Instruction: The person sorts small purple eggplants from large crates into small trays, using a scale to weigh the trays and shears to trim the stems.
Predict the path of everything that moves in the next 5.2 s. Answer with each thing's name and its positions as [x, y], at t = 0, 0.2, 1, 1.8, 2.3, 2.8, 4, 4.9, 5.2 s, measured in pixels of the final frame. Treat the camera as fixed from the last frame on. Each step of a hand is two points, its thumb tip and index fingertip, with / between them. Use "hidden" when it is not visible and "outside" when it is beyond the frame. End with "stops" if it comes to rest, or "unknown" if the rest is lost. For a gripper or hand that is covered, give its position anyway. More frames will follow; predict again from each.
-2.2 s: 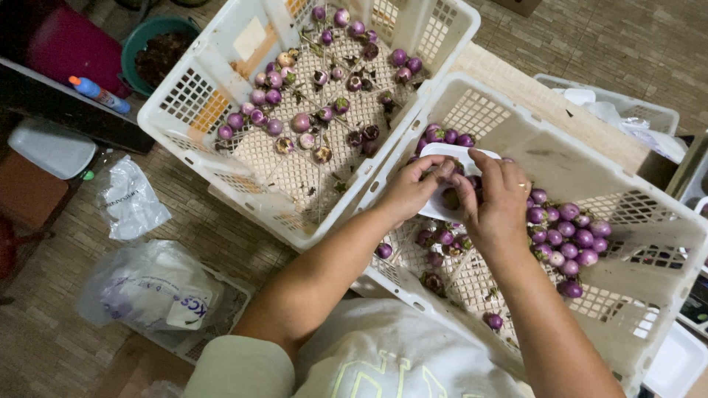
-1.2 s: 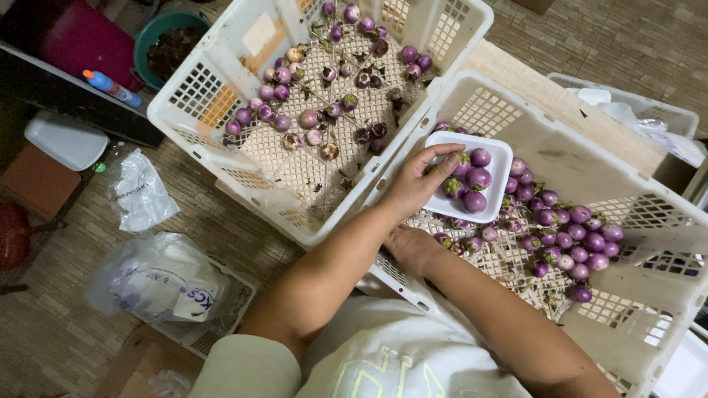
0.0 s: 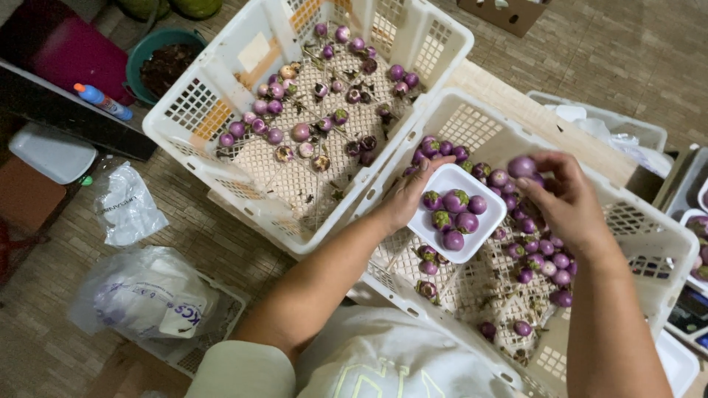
white foam tray: [456, 212] [454, 225] [455, 191] [448, 185] [448, 184] [450, 187] [451, 202] [483, 236] [541, 288]
left hand: [424, 160]/[456, 158] [434, 167]/[456, 168] [423, 154]/[444, 139] [411, 149]/[429, 131] [412, 149]/[430, 133] [414, 151]/[434, 136] [424, 155]/[447, 147] [459, 192]/[476, 180] [523, 244]/[535, 226]
right hand: [525, 184]/[530, 161] [464, 207]/[451, 180] [467, 252]/[483, 244] [443, 250]/[453, 238] [419, 230]/[431, 221] [510, 214]/[521, 198] [495, 222]/[505, 186] [507, 264]/[505, 241] [570, 323]/[571, 293]

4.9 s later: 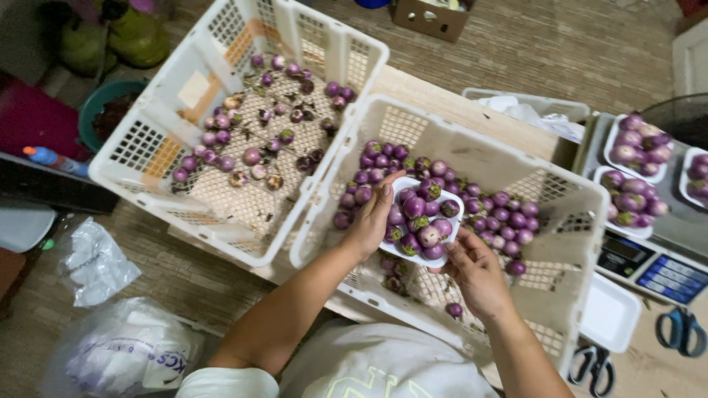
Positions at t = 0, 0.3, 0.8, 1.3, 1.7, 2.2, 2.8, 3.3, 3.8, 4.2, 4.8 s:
white foam tray: [420, 221] [462, 251] [518, 293] [534, 297] [534, 293] [508, 278] [527, 285] [601, 276] [653, 239] [650, 226] [652, 223]
left hand: [387, 184]/[405, 172] [447, 220]/[461, 203] [533, 272]/[538, 249] [563, 276]/[569, 254] [567, 268]/[574, 250] [534, 252]/[542, 233] [571, 264]/[576, 243] [661, 277]/[626, 238] [480, 291]/[467, 257] [482, 298]/[466, 267] [481, 298]/[465, 271]
right hand: [447, 243]/[443, 223] [510, 285]/[509, 259] [607, 332]/[604, 316] [614, 351]/[617, 340] [631, 344]/[629, 322] [571, 303]/[577, 296] [618, 326]/[605, 295] [684, 324]/[681, 294] outside outside outside

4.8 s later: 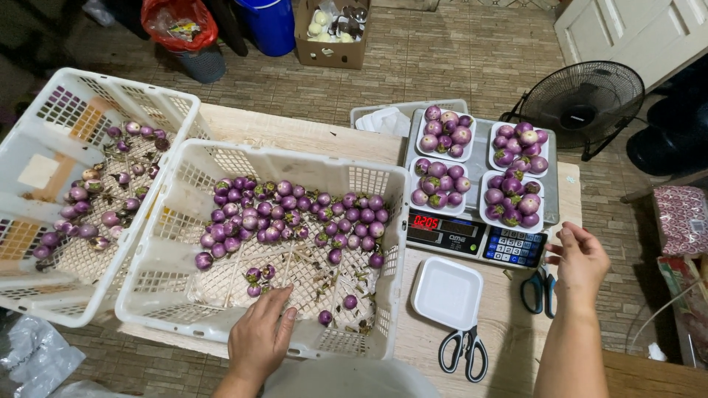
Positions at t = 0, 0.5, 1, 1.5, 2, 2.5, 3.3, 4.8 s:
white foam tray: [448, 292] [448, 292] [448, 292] [448, 292] [448, 292] [464, 290] outside [40, 259]
left hand: [292, 311]/[289, 287] [292, 311]/[290, 291] [292, 312]/[290, 291] [292, 311]/[291, 293] [294, 312]/[293, 293] [297, 314]/[300, 299] outside [86, 273]/[108, 257]
right hand: [563, 231]/[565, 226] [543, 202]/[547, 195] [570, 231]/[569, 221] [532, 261]/[543, 252] [482, 276]/[499, 286] [504, 277]/[517, 283] [254, 247]/[247, 228] [267, 268]/[263, 255]

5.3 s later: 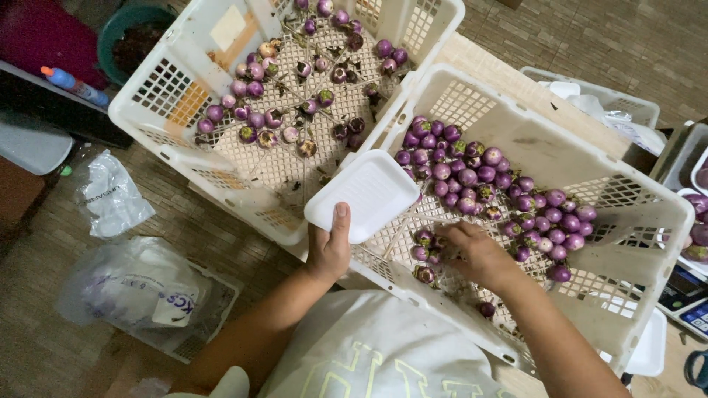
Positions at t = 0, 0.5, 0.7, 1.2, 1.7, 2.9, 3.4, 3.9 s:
white foam tray: [363, 197] [370, 193] [382, 193] [429, 215] [421, 206] [409, 196] [358, 196] [350, 220]
handful of small purple eggplants: [427, 247] [427, 247] [450, 227] [459, 216] [435, 199] [412, 201] [367, 203] [357, 230]
left hand: [346, 203]/[358, 194] [353, 197]/[361, 196] [372, 198]/[359, 156] [409, 194]/[411, 198] [389, 183]/[399, 182] [377, 182]/[383, 169] [316, 180]/[325, 162] [302, 204]/[314, 193]
right hand: [450, 267]/[434, 234] [431, 266]/[418, 247] [447, 240]/[443, 215] [469, 203]/[450, 197] [463, 240]/[459, 222] [525, 170]/[527, 159] [435, 215]/[448, 189] [434, 202]/[442, 185]

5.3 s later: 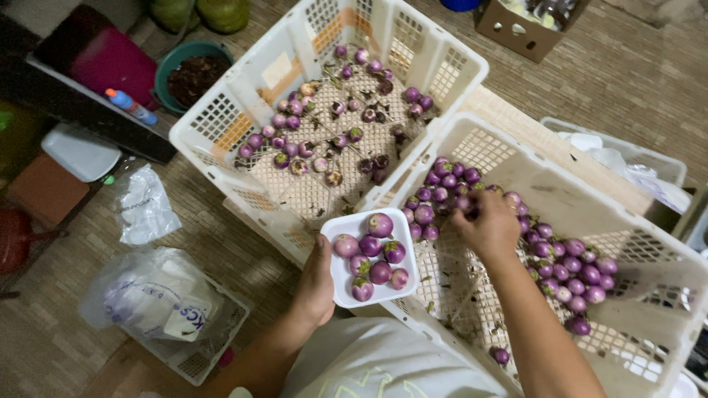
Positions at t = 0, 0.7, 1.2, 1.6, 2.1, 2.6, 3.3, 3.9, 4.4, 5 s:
white foam tray: outside outside outside outside outside outside outside outside outside [700, 305]
white foam tray: [370, 256] [363, 256] [375, 259] [390, 272] [382, 266] [371, 251] [452, 290] outside outside outside
large pale purple eggplant: hidden hidden [436, 208] [386, 236] [373, 236] [358, 225] [444, 252] outside outside outside
purple and cream eggplant: hidden hidden hidden hidden hidden [445, 228] [459, 301] outside outside outside
handful of small purple eggplants: [378, 265] [369, 267] [382, 270] [397, 288] [390, 281] [380, 267] hidden hidden hidden hidden
left hand: [315, 227]/[356, 239] [316, 240]/[359, 228] [327, 237]/[360, 225] [352, 236]/[382, 225] [332, 233]/[363, 225] [321, 228]/[348, 212] [405, 250]/[436, 237] outside outside outside
right hand: [456, 213]/[470, 198] [387, 267]/[383, 248] [434, 219]/[440, 194] [390, 247]/[386, 219] [401, 219]/[391, 193] [439, 238]/[441, 210] [518, 311]/[512, 279] outside outside outside

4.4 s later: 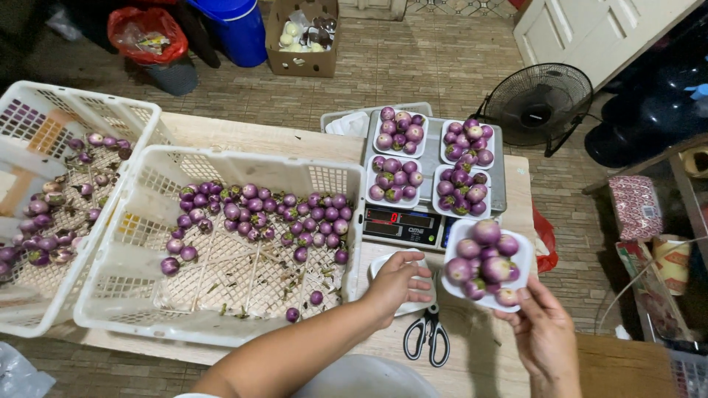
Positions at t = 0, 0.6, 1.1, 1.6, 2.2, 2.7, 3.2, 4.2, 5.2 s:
white foam tray: [462, 191] [453, 196] [454, 213] [500, 324] [496, 350] [489, 345] [502, 331] stops
white foam tray: [487, 264] [558, 266] [579, 279] [621, 305] [538, 265] [457, 203] [458, 191] stops
large pale purple eggplant: [486, 232] [566, 237] [591, 252] [641, 279] [544, 240] [452, 178] [436, 152] [491, 172] [455, 161]
purple and cream eggplant: [497, 269] [565, 270] [586, 284] [629, 313] [545, 270] [460, 201] [463, 186] stops
left hand: [418, 265]/[424, 260] [437, 211]/[429, 211] [438, 229]/[436, 224] [475, 314]/[473, 307] [473, 327]/[482, 322] [472, 326]/[472, 324] [475, 326]/[474, 316] [369, 297]/[381, 280] [371, 297]/[382, 281]
right hand: [519, 293]/[520, 274] [582, 298]/[585, 283] [599, 313]/[605, 298] [637, 342]/[648, 327] [563, 295]/[564, 276] [484, 217]/[485, 205] [497, 186]/[507, 174] [492, 181]/[498, 165] [476, 140]/[468, 147]

